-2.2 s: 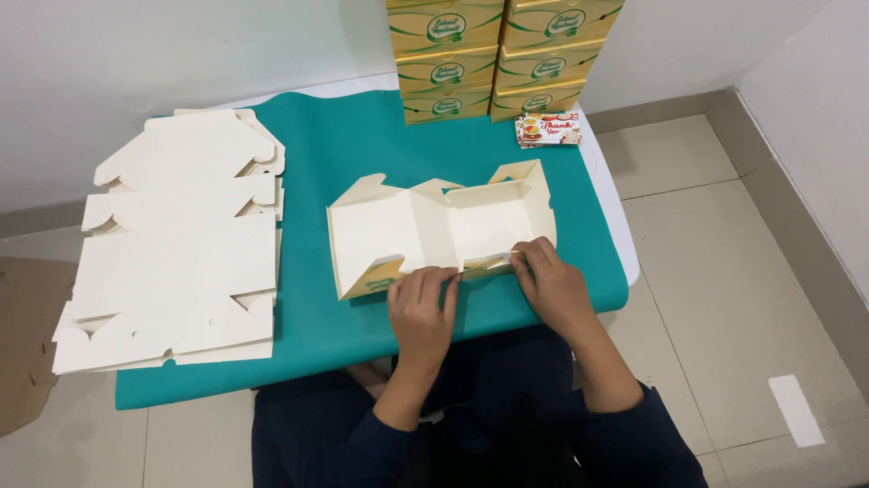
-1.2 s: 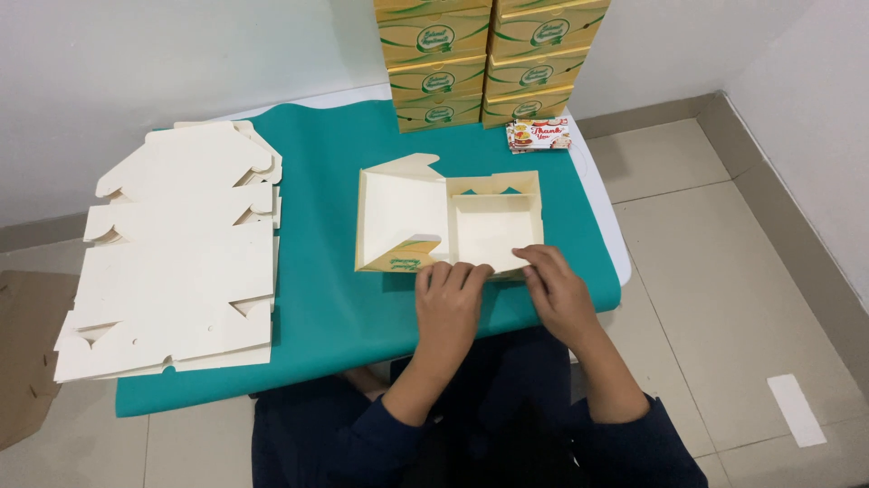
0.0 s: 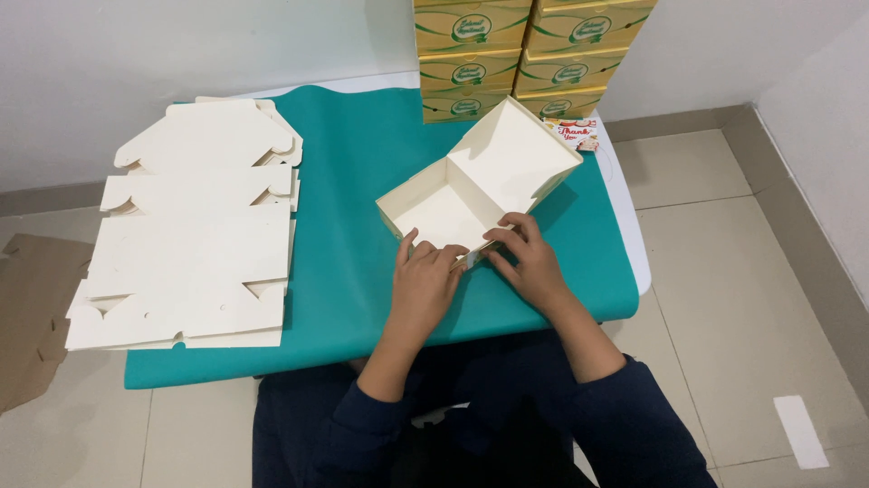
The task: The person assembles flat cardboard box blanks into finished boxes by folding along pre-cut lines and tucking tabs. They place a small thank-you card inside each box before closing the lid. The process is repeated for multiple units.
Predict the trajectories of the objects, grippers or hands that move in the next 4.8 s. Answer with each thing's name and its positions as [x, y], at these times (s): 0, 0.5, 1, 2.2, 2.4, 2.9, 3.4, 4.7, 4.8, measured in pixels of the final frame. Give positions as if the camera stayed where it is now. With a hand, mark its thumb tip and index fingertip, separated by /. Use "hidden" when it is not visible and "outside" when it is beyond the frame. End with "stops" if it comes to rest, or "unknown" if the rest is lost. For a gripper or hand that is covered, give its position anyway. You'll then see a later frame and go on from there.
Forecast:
yellow snack box: [475, 190] [483, 193] [484, 191] [483, 191] [484, 189] [467, 203] [458, 209] [458, 203] [455, 202]
thank-you card: [574, 133] [574, 133] [574, 133] [574, 133] [574, 133] [574, 133] [566, 131] [499, 204] [433, 236]
left hand: [464, 267]/[462, 253] [463, 268]/[461, 261] [465, 271]/[462, 263] [451, 265]/[449, 266] [465, 265]/[462, 264] [399, 221]/[380, 191] [407, 202]/[416, 186] [414, 199]/[414, 173] [412, 199]/[413, 173]
right hand: [488, 251]/[487, 237] [501, 242]/[500, 233] [496, 246]/[482, 233] [483, 258]/[472, 246] [484, 259]/[472, 244] [496, 250]/[503, 252] [568, 164]/[569, 140] [499, 206]/[493, 200] [462, 237]/[468, 245]

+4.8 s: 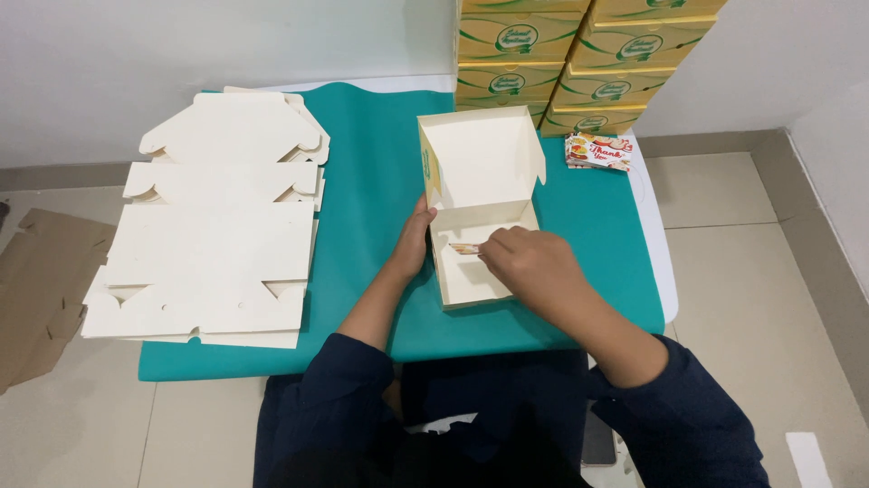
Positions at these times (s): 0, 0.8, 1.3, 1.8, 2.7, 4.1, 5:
yellow snack box: [482, 210] [496, 221] [492, 241] [492, 245] [501, 229] [508, 206] [505, 204]
thank-you card: [467, 248] [488, 271] [488, 271] [488, 271] [488, 271] hidden hidden
left hand: [439, 204]/[441, 178] [436, 214]/[432, 171] [448, 234]/[428, 171] [449, 238]/[430, 171] [449, 223]/[442, 180] [464, 232]/[461, 226] [451, 226]/[449, 195]
right hand: [489, 248]/[495, 256] [555, 195]/[559, 153] [550, 231]/[555, 189] [543, 247]/[550, 203] [550, 236]/[559, 200] [565, 236]/[562, 241] [558, 235]/[562, 218]

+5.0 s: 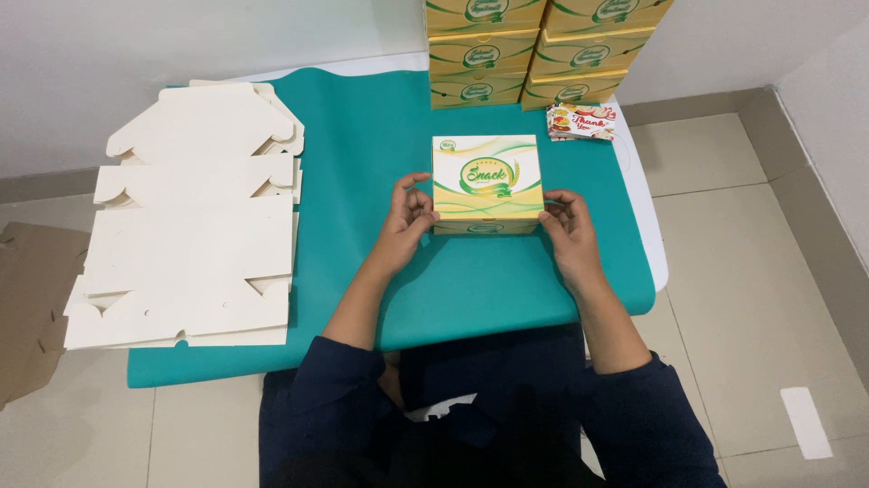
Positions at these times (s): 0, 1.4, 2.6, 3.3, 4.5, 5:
flat cardboard box blank: [194, 217] [194, 217] [194, 217] [195, 211] [444, 250] [472, 214]
left hand: [434, 211]/[429, 179] [467, 226]/[465, 219] [250, 314]/[228, 281] [208, 326]/[196, 305] [455, 355]/[454, 362] [499, 342]/[504, 316]

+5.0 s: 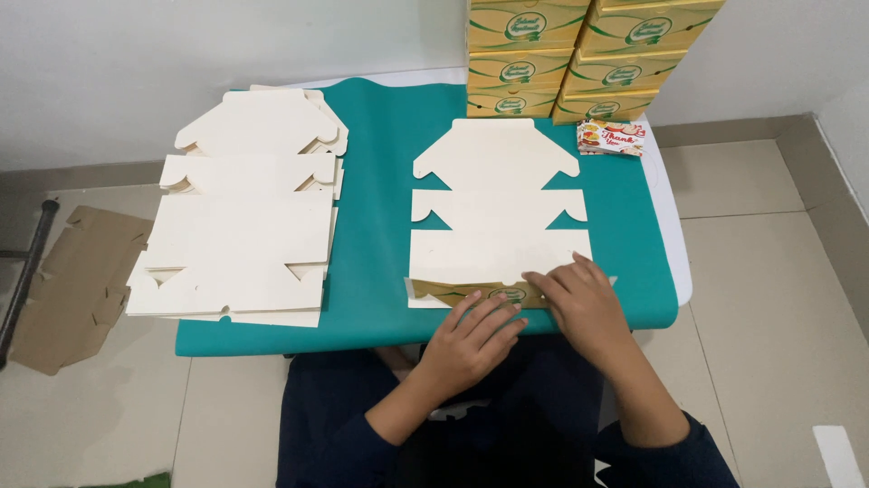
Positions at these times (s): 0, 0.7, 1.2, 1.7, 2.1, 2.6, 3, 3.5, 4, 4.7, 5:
flat cardboard box blank: [500, 220] [500, 221] [500, 221] [498, 222] [499, 223] [514, 267] [504, 250] [505, 241] [506, 240] [515, 242] [529, 238]
left hand: [519, 340]/[525, 316] [496, 357]/[475, 299] [492, 355]/[473, 302] [494, 355]/[471, 302] [500, 362]/[479, 300] [517, 373]/[502, 309] [520, 352]/[494, 288] [515, 348]/[494, 278] [512, 337]/[492, 276] [466, 298]/[417, 249] [462, 287]/[429, 239]
right hand: [542, 292]/[531, 278] [536, 310]/[533, 301] [480, 313]/[479, 304] [535, 318]/[532, 294] [547, 312]/[519, 292] [542, 256]/[537, 250] [516, 265]/[515, 251] [519, 296]/[518, 288] [538, 301]/[538, 298] [569, 291]/[617, 255] [611, 284]/[621, 264]

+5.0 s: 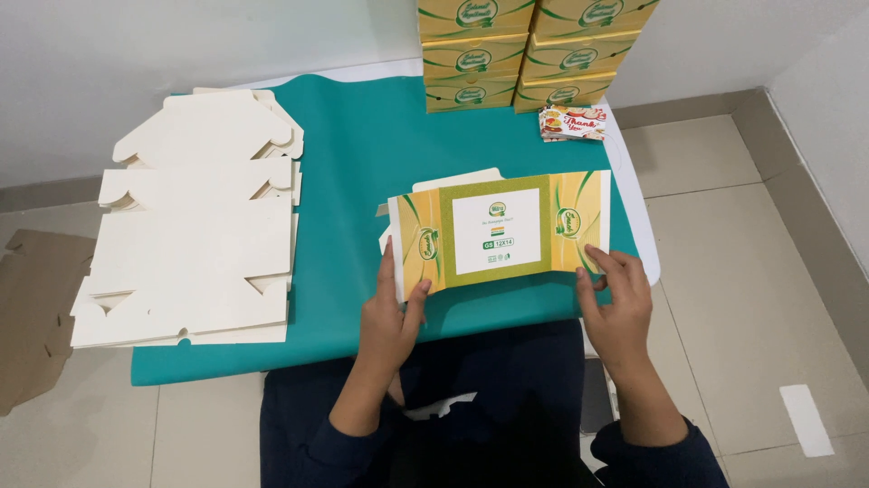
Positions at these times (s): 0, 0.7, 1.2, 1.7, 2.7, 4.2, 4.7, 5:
flat cardboard box blank: [497, 230] [490, 239] [480, 223] [470, 216] [470, 216] [537, 182] [482, 243] [471, 237]
left hand: [430, 287]/[392, 240] [416, 272]/[384, 224] [457, 292]/[434, 256] [505, 336]/[477, 284] [496, 340]/[457, 287] [479, 357]/[448, 306] [412, 347]/[398, 320] [363, 325]/[351, 306]
right hand: [581, 271]/[589, 250] [599, 261]/[600, 237] [503, 305]/[498, 287] [489, 288]/[484, 275] [533, 276]/[524, 270] [606, 236]/[608, 212] [457, 310]/[445, 303] [444, 313]/[434, 300]

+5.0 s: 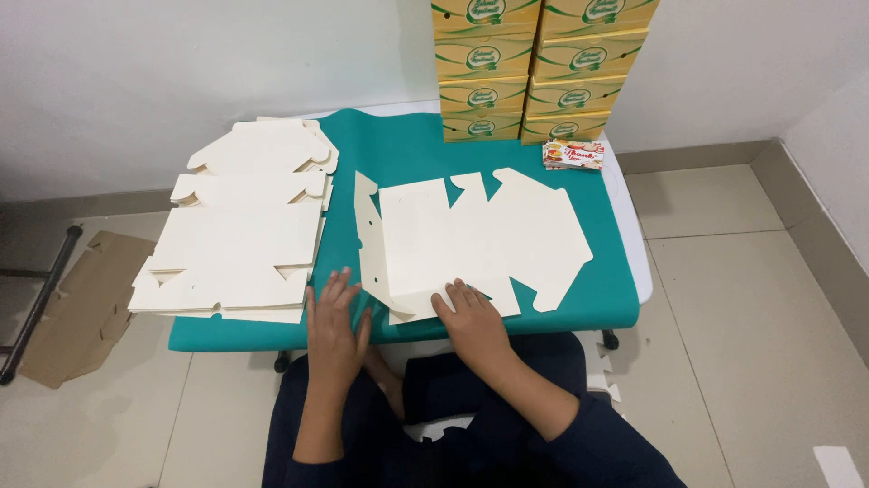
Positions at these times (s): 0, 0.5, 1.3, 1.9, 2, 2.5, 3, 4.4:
flat cardboard box blank: [472, 244] [467, 248] [468, 250] [467, 252] [466, 252] [465, 250] [450, 247] [455, 243]
left hand: [367, 308]/[358, 287] [351, 292]/[346, 290] [347, 283]/[339, 286] [349, 273]/[340, 281] [349, 273]/[339, 276] [392, 310]/[375, 282] [410, 332]/[381, 283] [411, 331]/[374, 278]
right hand: [443, 312]/[435, 299] [427, 323]/[437, 294] [434, 309]/[440, 296] [438, 309]/[442, 297] [438, 309]/[441, 296] [442, 309]/[441, 293] [435, 304]/[439, 287] [400, 299]/[385, 280]

